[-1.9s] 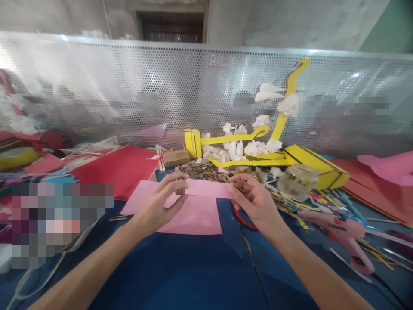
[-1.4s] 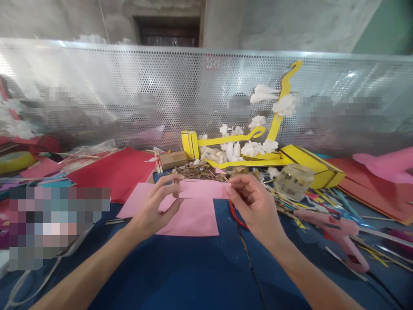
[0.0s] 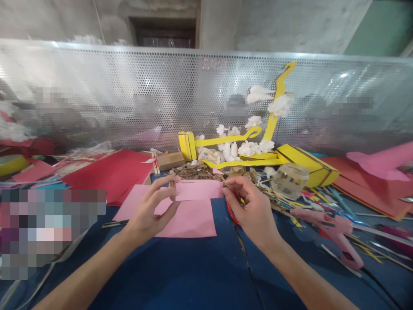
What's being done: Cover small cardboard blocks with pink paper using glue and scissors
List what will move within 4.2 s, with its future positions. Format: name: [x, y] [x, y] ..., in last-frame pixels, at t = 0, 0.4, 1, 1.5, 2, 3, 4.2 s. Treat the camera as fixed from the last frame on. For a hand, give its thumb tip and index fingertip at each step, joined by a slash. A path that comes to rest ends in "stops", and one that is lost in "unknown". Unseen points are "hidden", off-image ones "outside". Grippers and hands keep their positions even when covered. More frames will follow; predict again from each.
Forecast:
cardboard block covered in pink paper: [197, 190] [195, 189] [194, 191] [174, 174] [159, 164] [140, 154] [186, 184]
slim metal tweezers: [114, 225] [114, 225] [114, 225] [114, 225] [114, 225] hidden [193, 197]
left hand: [174, 200]/[179, 194] [175, 198]/[176, 188] [177, 200]/[179, 189] [165, 183]/[155, 168] [155, 177]/[141, 163] [136, 169]/[121, 154] [175, 197]/[174, 179]
right hand: [224, 189]/[225, 186] [222, 194]/[218, 180] [210, 207]/[205, 182] [236, 180]/[233, 180] [196, 212]/[189, 214] [132, 217]/[136, 215] [196, 201]/[193, 205]

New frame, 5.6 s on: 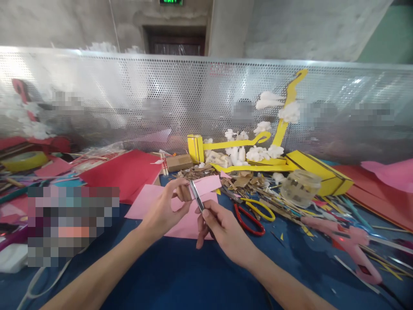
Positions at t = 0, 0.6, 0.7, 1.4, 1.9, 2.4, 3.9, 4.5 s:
cardboard block covered in pink paper: [199, 187] [198, 187] [197, 185] [197, 188] [195, 188] [188, 190] [195, 215] [192, 244]
slim metal tweezers: [199, 202] [209, 195] [221, 193] [201, 201] [200, 201] [208, 210] stops
left hand: [187, 201]/[186, 183] [186, 200]/[185, 181] [185, 199]/[184, 180] [186, 200]/[185, 182] [186, 201]/[186, 183] [187, 200]/[190, 186] [202, 206]/[203, 188] [209, 229]/[214, 214]
right hand: [202, 207]/[198, 217] [210, 201]/[206, 208] [219, 194]/[216, 200] [204, 208]/[200, 212] [202, 210]/[199, 215] [214, 202]/[214, 197] [202, 227]/[204, 189] [203, 234]/[200, 207]

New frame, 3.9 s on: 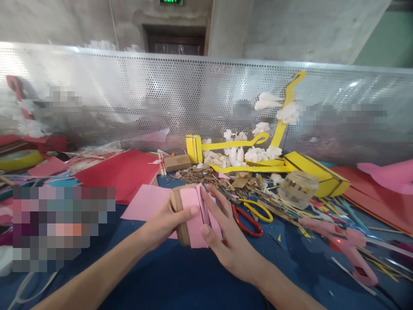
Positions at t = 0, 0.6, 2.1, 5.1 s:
cardboard block covered in pink paper: [192, 216] [189, 246] [176, 196] [177, 221]
red and yellow handled scissors: [243, 208] [243, 208] [252, 205] [224, 207]
left hand: [200, 207]/[201, 188] [206, 231]/[212, 215] [177, 180]/[184, 189] [180, 197]/[183, 203]
right hand: [200, 228]/[202, 190] [200, 236]/[197, 207] [255, 203]/[256, 194] [234, 216]/[228, 205]

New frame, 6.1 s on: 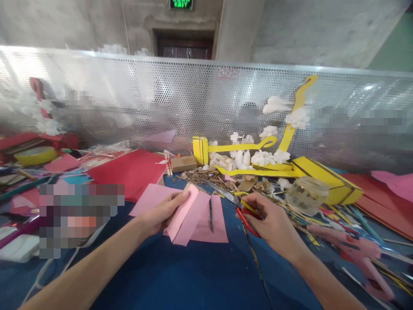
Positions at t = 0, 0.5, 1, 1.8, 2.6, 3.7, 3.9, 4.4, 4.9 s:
cardboard block covered in pink paper: [189, 209] [193, 200] [191, 190] [194, 194] [188, 193] [188, 193] [188, 193] [189, 192] [189, 199]
red and yellow handled scissors: [237, 202] [251, 194] [252, 195] [239, 204] [228, 208] [227, 211] [227, 212] [243, 202] [243, 200]
right hand: [238, 211]/[240, 205] [253, 195]/[241, 206] [252, 198]/[241, 207] [229, 215]/[235, 206] [235, 220]/[228, 207] [233, 223]/[229, 221] [234, 222]/[232, 225] [235, 208]/[235, 210] [239, 213]/[234, 211]

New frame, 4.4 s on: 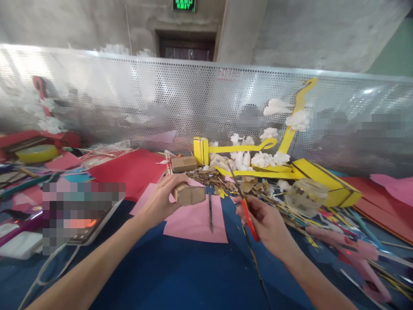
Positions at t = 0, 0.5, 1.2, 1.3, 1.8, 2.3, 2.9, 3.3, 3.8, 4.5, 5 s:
cardboard block covered in pink paper: [190, 192] [189, 199] [183, 184] [183, 182] [186, 183] [186, 183] [186, 184] [189, 186] [186, 184] [189, 188] [191, 188]
red and yellow handled scissors: [243, 203] [243, 200] [231, 208] [228, 207] [226, 207] [226, 205] [227, 207] [230, 208] [224, 207] stops
left hand: [185, 197]/[191, 183] [194, 199]/[192, 183] [187, 184]/[181, 175] [186, 182]/[181, 176] [190, 187]/[187, 177] [190, 188]/[187, 178] [189, 188]/[186, 178] [192, 192]/[188, 181] [190, 189]/[186, 177] [194, 192]/[190, 178] [193, 193]/[190, 180]
right hand: [235, 209]/[235, 211] [239, 213]/[234, 211] [231, 217]/[232, 209] [231, 219]/[231, 208] [229, 221]/[230, 212] [232, 219]/[232, 217] [232, 218]/[232, 219] [227, 225]/[232, 212] [230, 220]/[227, 211] [230, 220]/[227, 217] [230, 218]/[226, 213]

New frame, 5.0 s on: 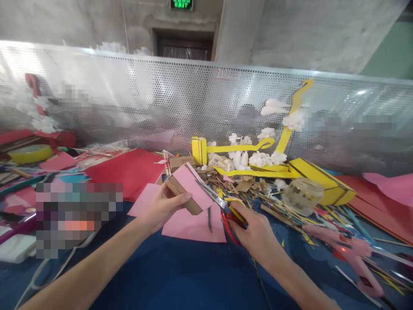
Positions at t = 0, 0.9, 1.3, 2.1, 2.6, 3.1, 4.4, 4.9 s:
red and yellow handled scissors: [224, 206] [221, 207] [220, 206] [220, 207] [236, 204] [235, 209] [214, 214] [214, 214]
left hand: [192, 194]/[188, 180] [194, 198]/[193, 183] [194, 199]/[194, 182] [196, 198]/[194, 184] [181, 181]/[189, 182] [183, 182]/[192, 183] [185, 184]/[190, 189] [187, 184]/[189, 189]
right hand: [228, 217]/[224, 213] [224, 219]/[223, 210] [224, 219]/[220, 210] [225, 217]/[222, 217] [222, 216]/[230, 212] [222, 221]/[230, 218] [221, 227]/[220, 213] [221, 226]/[219, 215]

